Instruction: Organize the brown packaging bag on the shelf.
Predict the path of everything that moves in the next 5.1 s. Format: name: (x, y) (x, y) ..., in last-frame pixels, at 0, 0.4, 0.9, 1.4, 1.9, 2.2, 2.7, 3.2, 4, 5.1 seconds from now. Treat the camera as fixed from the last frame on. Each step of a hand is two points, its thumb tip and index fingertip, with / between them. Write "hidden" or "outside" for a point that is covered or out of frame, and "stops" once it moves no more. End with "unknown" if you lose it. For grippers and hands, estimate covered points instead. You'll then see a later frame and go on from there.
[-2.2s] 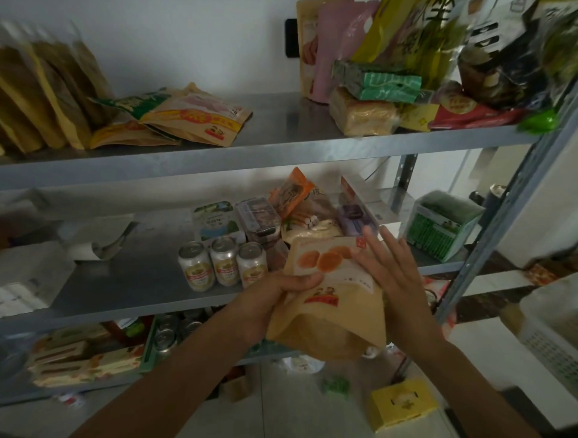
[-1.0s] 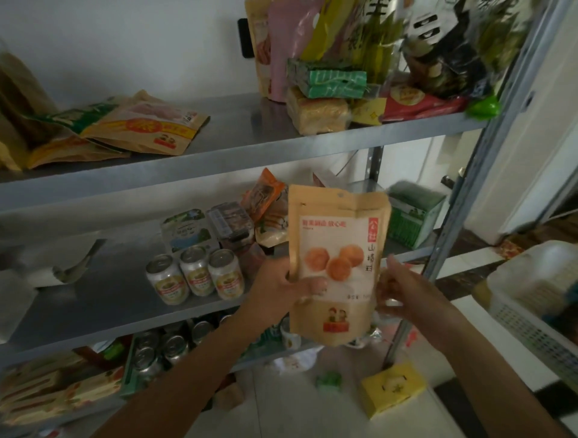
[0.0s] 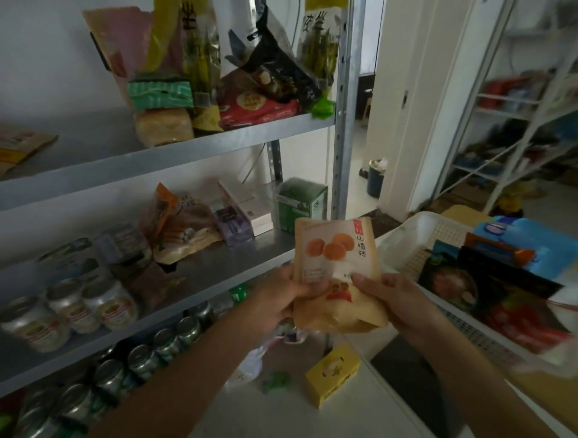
brown pouch with hawthorn balls picture: (337, 273) (300, 223) (180, 209) outside outside (12, 22) (34, 65) stops
brown pouch with hawthorn strips picture: (98, 45) (98, 45) (98, 45) (98, 45) (98, 45) (98, 45) (98, 45) (98, 45) (98, 45) (52, 13)
left hand: (338, 287)/(330, 271) (339, 262)/(311, 227) (163, 212)/(147, 189) outside outside outside outside outside outside outside
right hand: (355, 278)/(343, 284) (304, 282)/(313, 283) (207, 242)/(207, 212) (15, 270)/outside (11, 121)/(37, 84) (5, 58)/(37, 41) (32, 84)/(59, 78) (89, 77)/(108, 72) (93, 50)/outside outside

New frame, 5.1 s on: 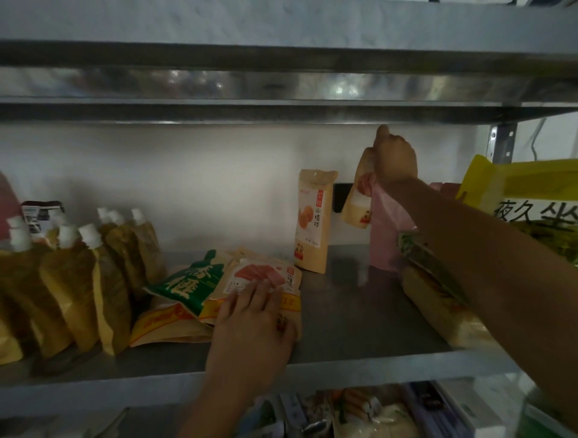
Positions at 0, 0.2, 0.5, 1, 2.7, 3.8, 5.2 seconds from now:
brown pouch with hawthorn strips picture: (363, 190) (361, 190) (362, 175) (349, 256) outside outside (438, 322)
left hand: (296, 313)/(284, 272) (293, 310)/(283, 272) (294, 310)/(283, 275) (311, 313)/(286, 262) outside outside (297, 307)/(291, 278)
right hand: (387, 152)/(384, 137) (383, 150)/(380, 134) (384, 136)/(385, 121) (367, 178)/(363, 161) outside outside (399, 345)/(412, 339)

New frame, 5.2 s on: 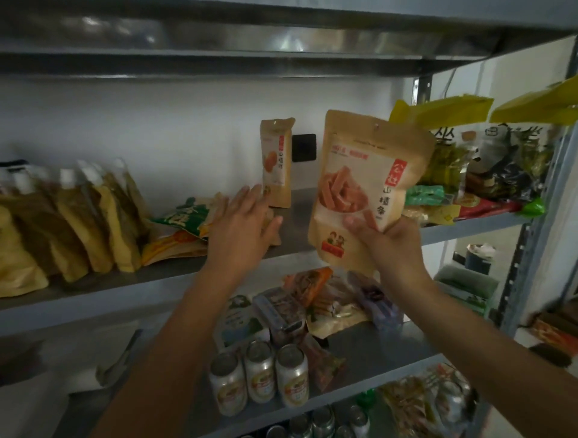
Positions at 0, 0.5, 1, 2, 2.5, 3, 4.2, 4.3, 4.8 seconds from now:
brown pouch with hawthorn strips picture: (366, 191) (313, 156) (299, 159) (307, 153) stops
pink pouch: (343, 161) (343, 161) (343, 161) (343, 161) (337, 165) (330, 162) (428, 196) (408, 195) (460, 253)
left hand: (276, 217)/(267, 201) (266, 229)/(264, 213) (263, 225)/(264, 213) (268, 224)/(265, 208) (267, 226)/(266, 211) (268, 226)/(266, 209) (408, 179)/(411, 154) (380, 159)/(370, 147) (345, 244)/(372, 176)
right hand: (346, 216)/(352, 207) (311, 171)/(321, 169) (299, 168)/(303, 170) (315, 144)/(331, 133) (343, 140)/(341, 136) (332, 124)/(325, 120) (448, 210)/(394, 206) (472, 191)/(390, 222) (471, 272)/(446, 274)

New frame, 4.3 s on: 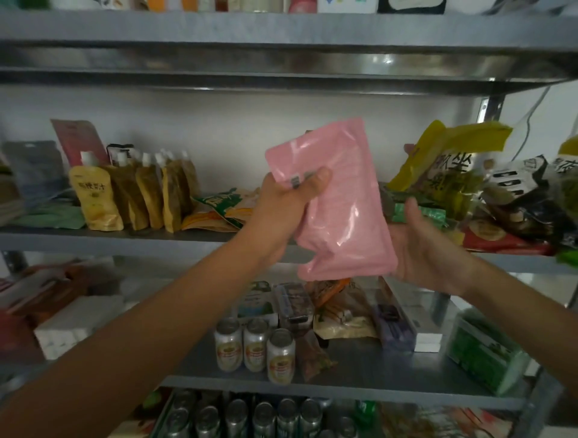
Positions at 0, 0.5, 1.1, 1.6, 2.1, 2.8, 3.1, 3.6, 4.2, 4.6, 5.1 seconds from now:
pink pouch: (336, 200) (368, 256) (338, 253) (368, 217) (336, 234) (354, 194) (335, 197) (336, 169) (311, 184) stops
left hand: (331, 171)/(328, 161) (301, 236)/(329, 184) (343, 279)/(340, 252) (377, 279)/(367, 222) (319, 261)/(328, 248) (326, 249)/(331, 201) (304, 226)/(311, 213) (290, 241)/(273, 229) (290, 240)/(272, 227) (289, 242)/(272, 229) (290, 237)/(272, 234)
right hand: (397, 207)/(342, 225) (381, 276)/(363, 274) (374, 214)/(359, 224) (366, 223)/(378, 193) (357, 197)/(394, 186) (343, 190)/(362, 163) (335, 207)/(333, 195) (323, 173)/(338, 161) (302, 202)/(312, 190) (392, 144)/(414, 128) (442, 155)/(478, 124)

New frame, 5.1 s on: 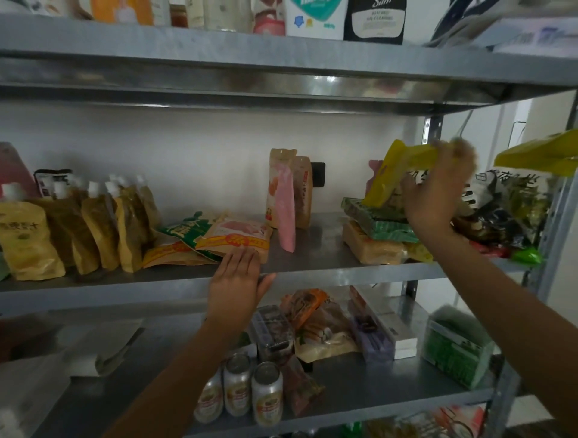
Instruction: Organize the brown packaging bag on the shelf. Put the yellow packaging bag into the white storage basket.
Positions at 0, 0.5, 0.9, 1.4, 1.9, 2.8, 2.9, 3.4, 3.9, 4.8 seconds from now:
yellow corn silk tea bag: (417, 179) (437, 191) (500, 228) outside outside outside outside outside outside outside
left hand: (272, 265)/(250, 261) (274, 266)/(251, 262) (272, 273)/(251, 253) (457, 397)/(461, 395) outside outside outside outside outside outside
right hand: (414, 173)/(442, 145) (456, 205)/(463, 208) (530, 257)/(554, 267) outside outside outside outside outside outside outside

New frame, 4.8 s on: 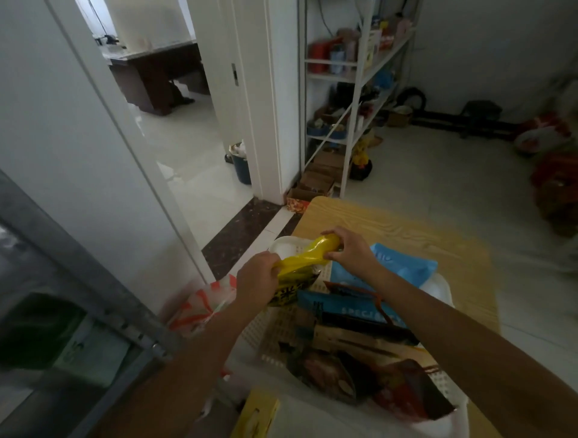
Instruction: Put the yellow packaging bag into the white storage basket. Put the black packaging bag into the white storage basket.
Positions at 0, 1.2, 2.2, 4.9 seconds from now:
right hand: (322, 258)/(320, 234) outside outside outside

